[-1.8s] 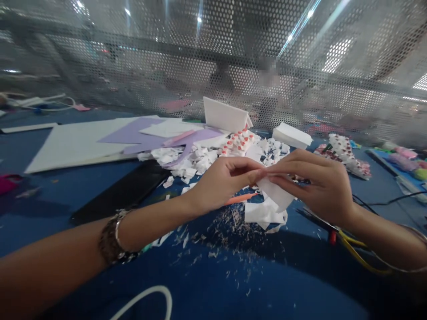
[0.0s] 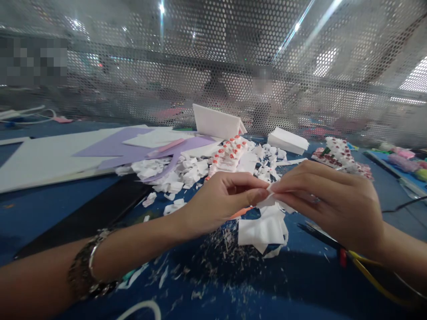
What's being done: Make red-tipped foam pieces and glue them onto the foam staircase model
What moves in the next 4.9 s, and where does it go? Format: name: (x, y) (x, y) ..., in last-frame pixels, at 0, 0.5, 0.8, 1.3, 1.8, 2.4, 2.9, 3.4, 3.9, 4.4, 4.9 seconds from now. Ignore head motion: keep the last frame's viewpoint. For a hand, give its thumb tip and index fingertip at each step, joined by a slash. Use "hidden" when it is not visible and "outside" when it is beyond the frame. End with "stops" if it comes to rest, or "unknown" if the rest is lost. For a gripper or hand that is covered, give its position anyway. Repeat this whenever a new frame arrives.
small white foam piece: (274, 196) (273, 201) (280, 203) (284, 213) (280, 215) (276, 210) (269, 208) (270, 202) (273, 204) (272, 202) (277, 203)
left hand: (270, 194)/(274, 201) (272, 207)/(265, 209) (268, 199)/(271, 205) (271, 206)/(272, 209) (273, 207)/(267, 203) (270, 205)/(272, 206) (270, 198)/(265, 202) (269, 192)/(265, 200) (273, 199)/(269, 206) (271, 206)/(269, 206) (270, 199)/(270, 198)
right hand: (281, 194)/(276, 196) (276, 198)/(274, 202) (277, 195)/(276, 198) (277, 201)/(276, 202) (275, 206)/(278, 206) (273, 203)/(280, 204) (276, 211)/(268, 206) (281, 204)/(270, 196) (282, 204)/(280, 206) (271, 194)/(277, 198) (277, 197)/(275, 195)

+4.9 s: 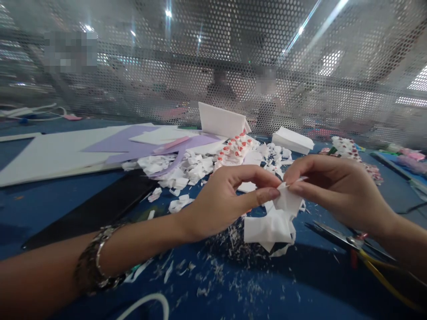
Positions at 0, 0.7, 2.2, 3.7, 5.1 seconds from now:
small white foam piece: (288, 196) (282, 199) (290, 209) (290, 204) (294, 211)
left hand: (280, 192)/(281, 192) (280, 192)/(280, 191) (277, 182)/(274, 190) (283, 201)/(281, 198) (284, 199)/(279, 201)
right hand: (287, 190)/(286, 189) (281, 194)/(288, 192) (282, 196)/(272, 188) (285, 193)/(288, 194) (287, 192)/(289, 195)

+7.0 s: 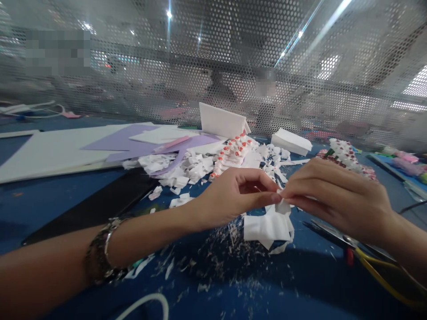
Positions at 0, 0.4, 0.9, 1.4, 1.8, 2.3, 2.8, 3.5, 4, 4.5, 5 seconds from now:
small white foam piece: (283, 202) (283, 197) (285, 194) (286, 197) (286, 198) (290, 203) (287, 202) (293, 214) (282, 196) stops
left hand: (284, 200)/(278, 199) (279, 193)/(283, 198) (283, 195)/(286, 195) (284, 193)/(289, 190) (283, 194)/(289, 191) (288, 197)/(286, 170) (288, 195)/(290, 194) (290, 208)/(284, 205) (284, 192)/(274, 196) (284, 192)/(274, 194) (285, 197)/(280, 198)
right hand: (292, 202)/(287, 203) (286, 198)/(289, 195) (288, 194)/(293, 193) (287, 191)/(291, 195) (287, 191)/(291, 191) (292, 193)/(292, 193) (294, 200)/(299, 200) (293, 202)/(300, 199) (296, 206)/(278, 192) (299, 205)/(282, 199) (291, 201)/(291, 203)

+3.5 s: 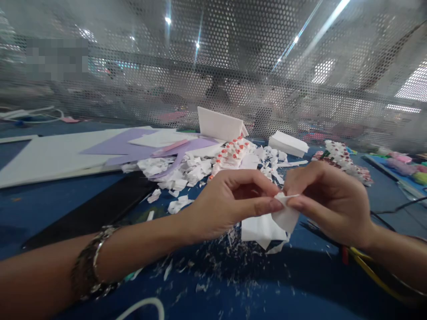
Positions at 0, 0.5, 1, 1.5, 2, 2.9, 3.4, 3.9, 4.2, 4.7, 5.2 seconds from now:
small white foam piece: (286, 212) (276, 195) (276, 193) (277, 196) (277, 196) (288, 208) (280, 205) (280, 206) (277, 192) (272, 187) (274, 189)
left hand: (283, 206)/(277, 203) (278, 191)/(268, 195) (277, 192)/(269, 194) (278, 196)/(274, 197) (280, 205)/(278, 200) (279, 197)/(276, 189) (278, 200)/(285, 196) (279, 197)/(284, 196) (274, 187)/(277, 187) (271, 180)/(273, 178) (274, 184)/(278, 180)
right hand: (286, 201)/(292, 198) (289, 204)/(272, 191) (292, 204)/(276, 198) (284, 200)/(284, 202) (282, 193)/(285, 192) (281, 196)/(283, 196) (280, 202)/(289, 200) (277, 198)/(287, 190) (274, 195)/(273, 185) (279, 193)/(268, 189) (282, 193)/(272, 189)

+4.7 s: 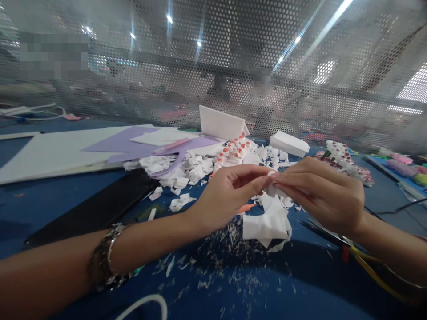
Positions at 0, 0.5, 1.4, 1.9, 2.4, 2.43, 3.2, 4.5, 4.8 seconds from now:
small white foam piece: (274, 186) (276, 188) (275, 192) (281, 193) (283, 196) (283, 195) (281, 194) (288, 193) (285, 187)
left hand: (273, 179)/(275, 177) (276, 182)/(280, 178) (276, 190)/(277, 187) (277, 191)/(284, 185) (275, 188)/(282, 176) (275, 187)/(282, 174) (275, 188)/(281, 182) (277, 186)/(277, 187) (275, 181)/(272, 184)
right hand: (281, 192)/(271, 187) (284, 192)/(275, 187) (280, 188)/(281, 191) (279, 187)/(283, 187) (281, 185)/(284, 184) (281, 185)/(284, 184) (285, 186)/(287, 187) (279, 189)/(284, 172) (282, 193)/(274, 185)

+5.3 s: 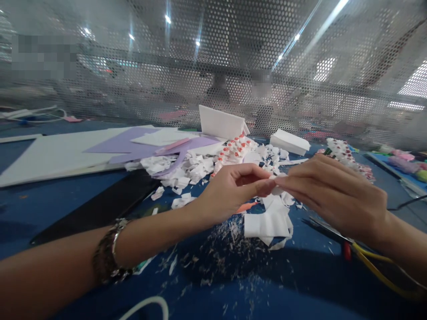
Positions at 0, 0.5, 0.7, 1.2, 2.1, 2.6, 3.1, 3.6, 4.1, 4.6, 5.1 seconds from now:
small white foam piece: (278, 185) (280, 186) (280, 186) (287, 189) (285, 196) (273, 184) (275, 187) (280, 196) (279, 190) (276, 184) (276, 184)
left hand: (279, 184)/(274, 187) (277, 191)/(282, 189) (280, 195)/(283, 190) (280, 193)/(281, 180) (283, 199)/(291, 193) (275, 182)/(275, 181) (276, 187)/(277, 186) (279, 194)/(282, 192) (282, 201)/(295, 191) (273, 189)/(284, 163) (274, 185)/(283, 180)
right hand: (292, 193)/(278, 187) (281, 191)/(286, 189) (281, 188)/(287, 190) (286, 185)/(288, 187) (282, 196)/(295, 196) (283, 193)/(274, 187) (291, 196)/(274, 187) (285, 195)/(287, 195) (283, 196)/(289, 197) (280, 187)/(284, 186) (280, 187)/(282, 184)

